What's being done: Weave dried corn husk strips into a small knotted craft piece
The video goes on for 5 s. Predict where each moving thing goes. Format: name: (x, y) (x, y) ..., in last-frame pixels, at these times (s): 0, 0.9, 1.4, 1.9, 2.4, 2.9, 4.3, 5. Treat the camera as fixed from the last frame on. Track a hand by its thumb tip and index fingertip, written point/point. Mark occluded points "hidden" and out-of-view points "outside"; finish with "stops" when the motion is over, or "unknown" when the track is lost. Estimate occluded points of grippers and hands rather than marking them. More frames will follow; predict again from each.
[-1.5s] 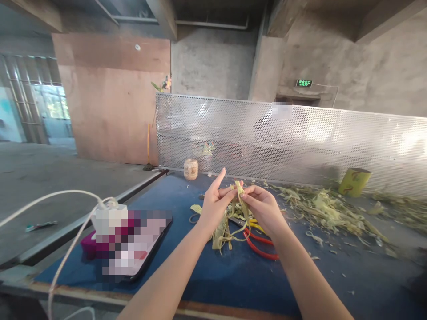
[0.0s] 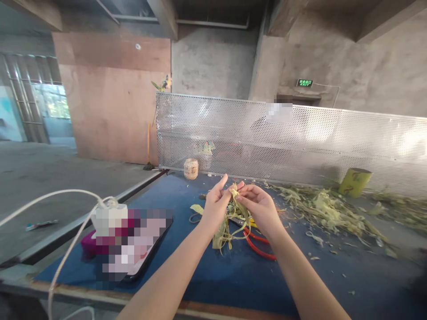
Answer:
knotted corn husk piece: (236, 199) (242, 199) (241, 198) (242, 199) (239, 198) (236, 199) (290, 192) (294, 197)
left hand: (234, 187)/(225, 172) (238, 190)/(227, 172) (234, 186)/(225, 171) (238, 189)/(225, 172) (238, 190)/(218, 170) (233, 188)/(220, 171) (252, 219)/(249, 187) (231, 204)/(228, 183)
right hand: (237, 197)/(240, 193) (242, 193)/(246, 192) (241, 193)/(245, 193) (243, 192)/(247, 192) (239, 193)/(244, 190) (236, 193)/(234, 204) (292, 182)/(298, 185) (300, 184)/(304, 188)

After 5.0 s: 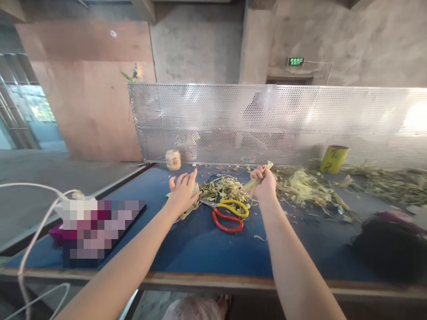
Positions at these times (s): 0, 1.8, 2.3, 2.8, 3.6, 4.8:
knotted corn husk piece: (258, 178) (243, 172) (238, 174) (238, 174) (214, 182) (212, 182)
left hand: (200, 190)/(196, 170) (198, 194)/(204, 182) unknown
right hand: (264, 165)/(266, 168) (244, 164)/(244, 169) (239, 168)/(238, 172) (237, 168)/(237, 173) (214, 178)/(213, 185) (212, 178)/(210, 186)

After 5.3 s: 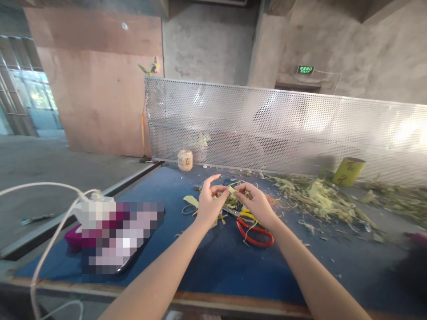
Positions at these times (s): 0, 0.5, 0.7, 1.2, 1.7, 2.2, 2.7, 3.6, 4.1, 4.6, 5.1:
knotted corn husk piece: (236, 195) (237, 196) (236, 196) (236, 197) (239, 200) (238, 200) (238, 199) (240, 191) (261, 185) (278, 180) (278, 180)
left hand: (228, 190)/(218, 177) (227, 188)/(219, 177) (228, 189)/(219, 176) (232, 193)/(223, 177) (231, 194)/(225, 180) (232, 195)/(227, 181) (232, 195)/(227, 181) (235, 194)/(221, 173) (241, 204)/(239, 180) (248, 216)/(245, 186) (235, 206)/(228, 174)
right hand: (235, 193)/(234, 194) (236, 194)/(234, 187) (236, 194)/(236, 194) (236, 194)/(232, 191) (256, 193)/(252, 172) (278, 174)/(243, 174) (269, 175)/(241, 177) (240, 191)/(235, 190) (272, 173)/(265, 174) (287, 169)/(287, 169) (284, 170)/(281, 171)

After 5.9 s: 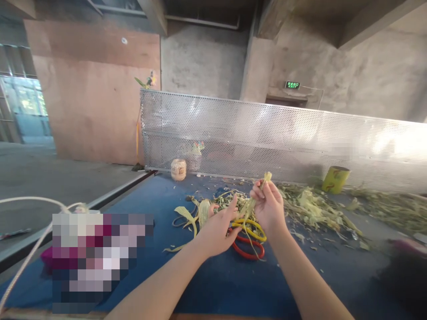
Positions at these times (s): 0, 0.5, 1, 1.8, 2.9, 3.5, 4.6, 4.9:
knotted corn husk piece: (260, 190) (242, 200) (261, 193) (261, 197) (257, 212) (270, 203) (282, 273) (287, 274)
left hand: (240, 229)/(239, 195) (236, 220)/(234, 192) (236, 220)/(236, 196) (238, 223)/(241, 199) (258, 253)/(269, 238) (242, 229)/(249, 211) (259, 259)/(277, 251) (251, 248)/(268, 236)
right hand: (263, 183)/(262, 185) (241, 195)/(239, 194) (273, 179)/(272, 182) (268, 181)/(271, 182) (253, 195)/(258, 191) (279, 185)/(283, 191) (244, 239)/(248, 262) (247, 240)/(259, 255)

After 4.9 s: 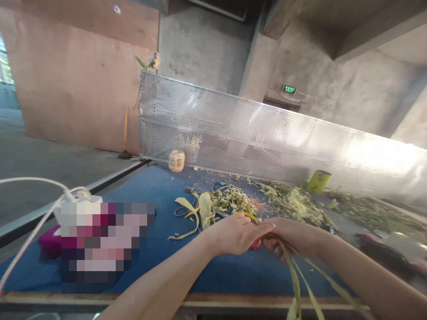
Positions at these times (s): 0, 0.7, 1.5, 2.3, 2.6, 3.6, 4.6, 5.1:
knotted corn husk piece: (288, 258) (280, 253) (254, 208) (247, 207) (247, 208) (235, 221) (232, 221) (248, 211)
long curled corn husk strip: (187, 205) (187, 205) (187, 205) (205, 204) (215, 211) (209, 226) stops
wide corn husk leaf: (206, 210) (206, 210) (206, 210) (206, 210) (213, 208) (219, 211) stops
thin gray cord: (180, 212) (180, 212) hidden (199, 176) (211, 178) (210, 179) (208, 185) (208, 186)
left hand: (255, 236)/(270, 227) (249, 233)/(266, 221) (195, 187)/(184, 164) (203, 175)/(189, 148) (213, 160)/(204, 150) (216, 180)/(203, 172) (206, 180)/(194, 177) (192, 176)/(180, 175)
right hand: (252, 230)/(263, 242) (249, 230)/(258, 237) (238, 186)/(249, 195) (242, 185)/(249, 192) (241, 184)/(247, 193) (224, 193)/(218, 202) (221, 197)/(214, 205) (240, 189)/(237, 194)

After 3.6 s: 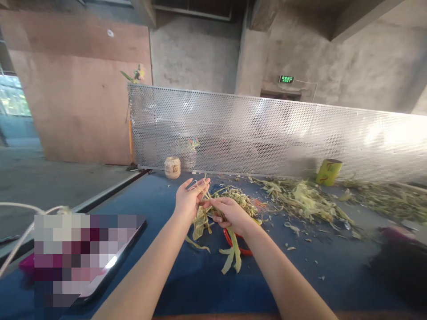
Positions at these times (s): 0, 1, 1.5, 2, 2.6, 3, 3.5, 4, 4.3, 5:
knotted corn husk piece: (227, 227) (225, 227) (240, 215) (232, 215) (221, 215) (221, 213) (221, 213) (227, 209) stops
thin gray cord: (199, 183) (198, 189) (195, 192) (220, 176) (196, 184) (198, 187) (192, 188) (199, 178) (196, 184) (176, 213)
left hand: (204, 184)/(192, 177) (194, 185)/(184, 183) (180, 182)/(168, 183) (189, 177)/(178, 175) (207, 182)/(204, 174) (211, 187)/(209, 176) (190, 174)/(184, 169) (199, 185)/(197, 173) (195, 189)/(191, 173) (217, 191)/(198, 175)
right hand: (210, 198)/(206, 208) (208, 203)/(203, 212) (230, 191)/(228, 197) unknown

